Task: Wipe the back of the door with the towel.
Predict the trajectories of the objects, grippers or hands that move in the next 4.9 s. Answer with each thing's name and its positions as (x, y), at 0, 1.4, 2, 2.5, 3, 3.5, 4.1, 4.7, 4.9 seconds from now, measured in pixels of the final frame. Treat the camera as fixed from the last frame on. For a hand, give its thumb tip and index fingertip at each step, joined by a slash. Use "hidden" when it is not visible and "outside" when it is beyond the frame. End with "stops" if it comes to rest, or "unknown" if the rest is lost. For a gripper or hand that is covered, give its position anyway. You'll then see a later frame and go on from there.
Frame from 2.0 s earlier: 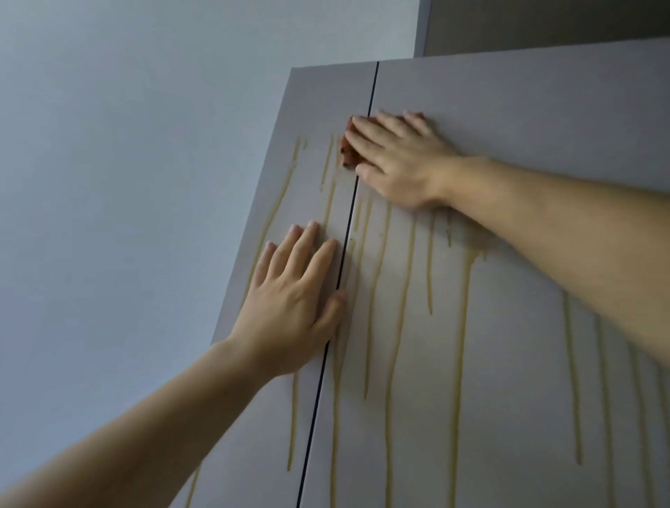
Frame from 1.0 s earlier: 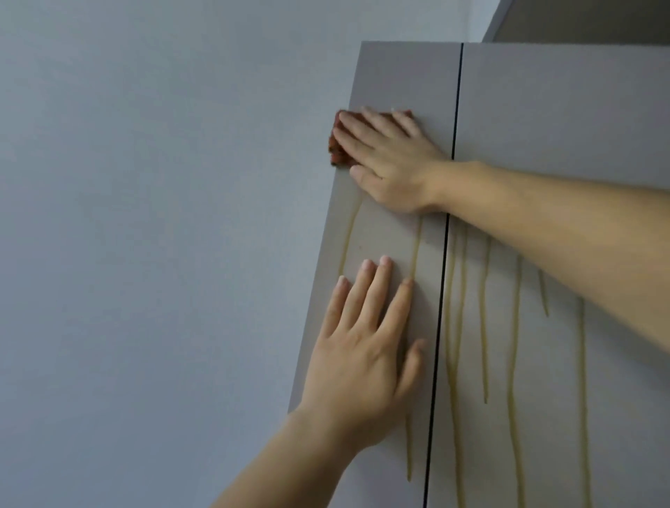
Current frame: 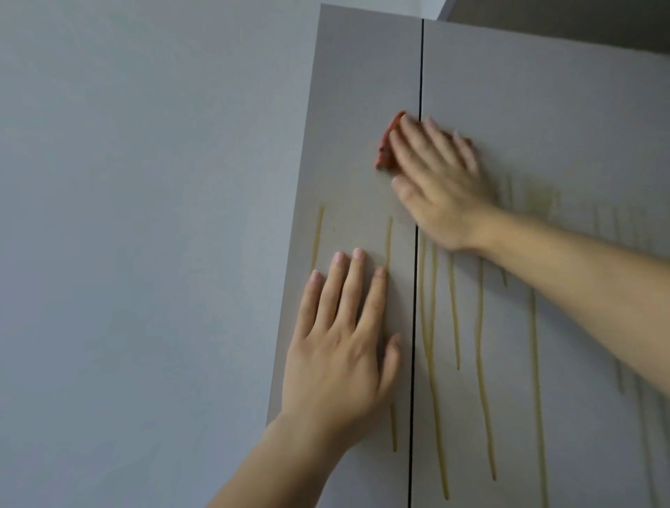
red-orange folded towel: (421, 150) (545, 178) (606, 182) (612, 238) outside outside outside outside outside
left hand: (391, 332)/(373, 269) (493, 325)/(481, 271) (513, 327)/(479, 269) (553, 333)/(522, 270) (633, 355)/(613, 291) outside/(655, 289) outside outside outside
right hand: (394, 180)/(390, 132) (514, 220)/(499, 167) (583, 212)/(560, 166) (592, 288)/(567, 229) outside/(648, 178) outside/(669, 211) outside outside outside

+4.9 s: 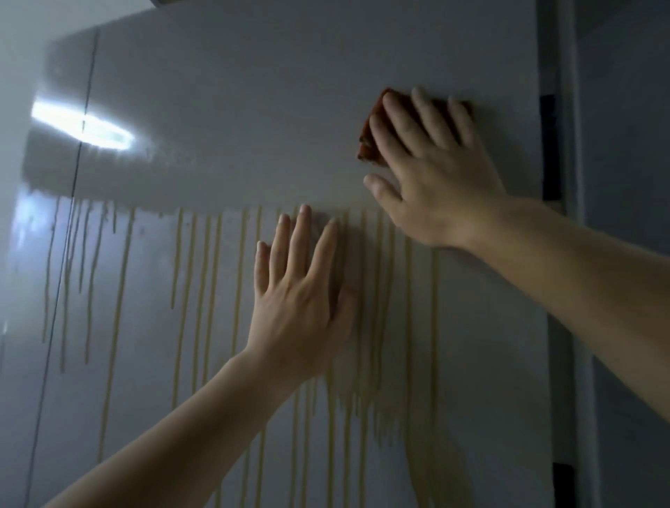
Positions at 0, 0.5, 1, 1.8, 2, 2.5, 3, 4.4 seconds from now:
red-orange folded towel: (411, 129) (446, 163) (473, 169) (456, 228) (424, 248) (479, 182) (403, 215) (329, 177)
left hand: (350, 281)/(333, 216) (367, 286)/(349, 218) (359, 319)/(341, 253) (346, 338)/(326, 270) (327, 332)/(307, 268) (372, 312)/(355, 243) (302, 326)/(288, 262) (249, 330)/(240, 270)
right hand: (367, 172)/(378, 114) (414, 206)/(409, 146) (430, 213)/(442, 152) (414, 272)/(424, 208) (387, 299)/(396, 233) (433, 227)/(463, 163) (364, 261)/(380, 202) (297, 220)/(316, 165)

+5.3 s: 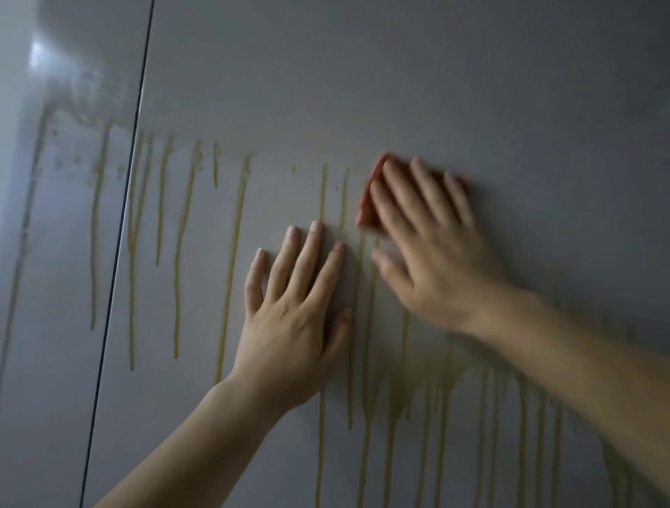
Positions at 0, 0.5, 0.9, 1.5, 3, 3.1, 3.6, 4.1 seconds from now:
red-orange folded towel: (410, 196) (363, 219) (347, 216) (282, 152) (140, 125) (111, 153) (45, 180) (40, 186)
left hand: (346, 308)/(334, 244) (310, 300)/(297, 239) (303, 302)/(285, 236) (216, 303)/(211, 236) (85, 340)/(78, 275) (80, 339)/(74, 275) (44, 351)/(23, 293) (51, 362)/(26, 304)
right hand: (376, 249)/(383, 184) (343, 269)/(333, 208) (327, 263)/(316, 204) (246, 205)/(262, 141) (107, 170)/(129, 113) (75, 204)/(98, 144) (18, 228)/(25, 171) (22, 230)/(18, 181)

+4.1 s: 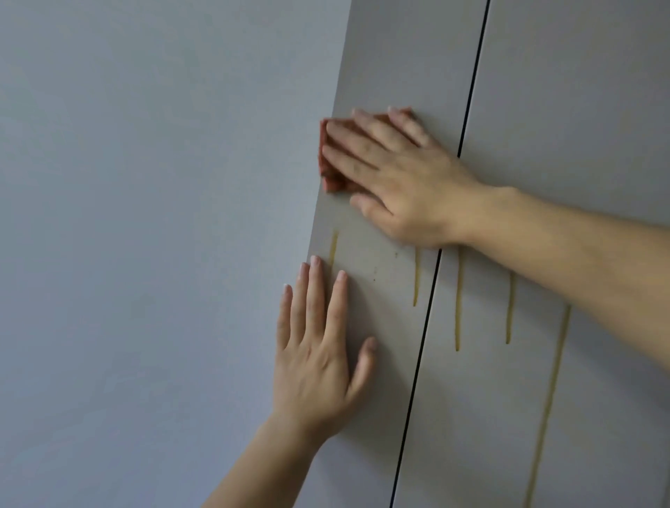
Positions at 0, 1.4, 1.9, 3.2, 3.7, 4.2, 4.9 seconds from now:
red-orange folded towel: (368, 151) (541, 281) (653, 235) outside outside outside outside
left hand: (365, 333)/(335, 273) (418, 335)/(406, 270) (487, 358)/(491, 296) outside outside outside outside
right hand: (354, 197)/(330, 144) (516, 327)/(505, 261) (592, 280)/(622, 214) outside outside outside outside

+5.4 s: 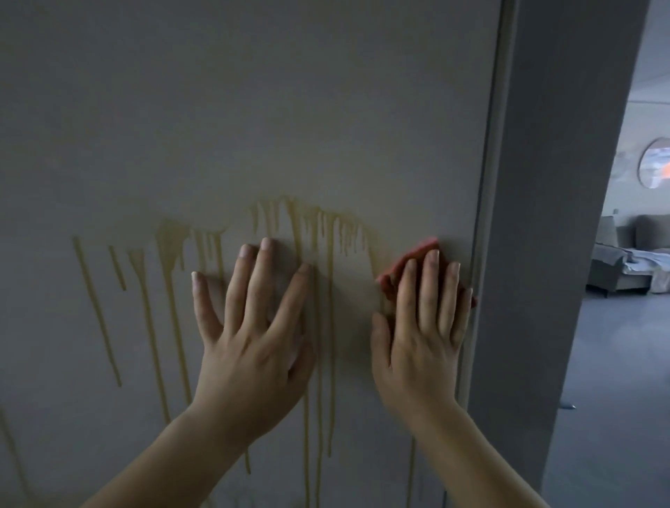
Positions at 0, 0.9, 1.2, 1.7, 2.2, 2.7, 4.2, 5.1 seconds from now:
red-orange folded towel: (425, 281) (332, 250) (299, 276) (258, 217) (194, 182) (115, 271) outside outside
left hand: (301, 332)/(295, 268) (253, 332)/(243, 267) (225, 335)/(191, 269) (183, 355)/(167, 280) (82, 351)/(67, 281) (11, 355)/(6, 284) outside outside
right hand: (381, 307)/(419, 258) (296, 296)/(311, 235) (268, 326)/(265, 263) (229, 267)/(231, 203) (156, 237)/(173, 165) (91, 329)/(75, 255) outside outside

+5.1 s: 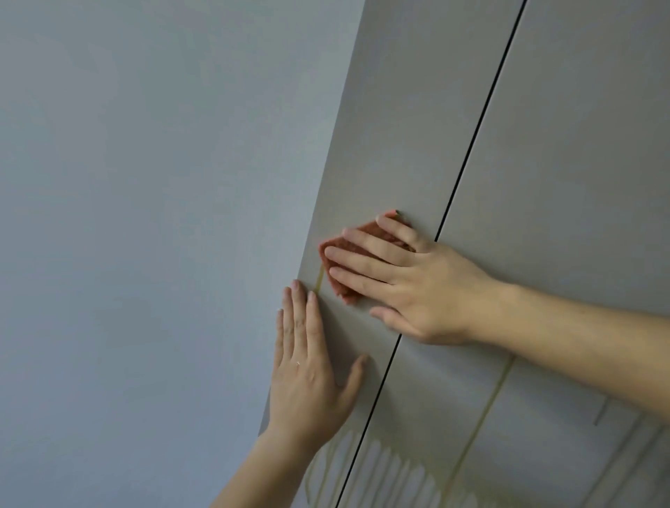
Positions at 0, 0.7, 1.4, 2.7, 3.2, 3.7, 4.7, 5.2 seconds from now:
red-orange folded towel: (366, 256) (366, 257) (536, 322) outside outside outside outside outside
left hand: (362, 349)/(307, 293) (366, 347)/(301, 295) (417, 366)/(414, 302) (649, 452)/outside outside outside outside (637, 486)/(654, 431)
right hand: (369, 297)/(338, 255) (363, 300)/(338, 251) (492, 357)/(510, 301) outside outside outside outside outside

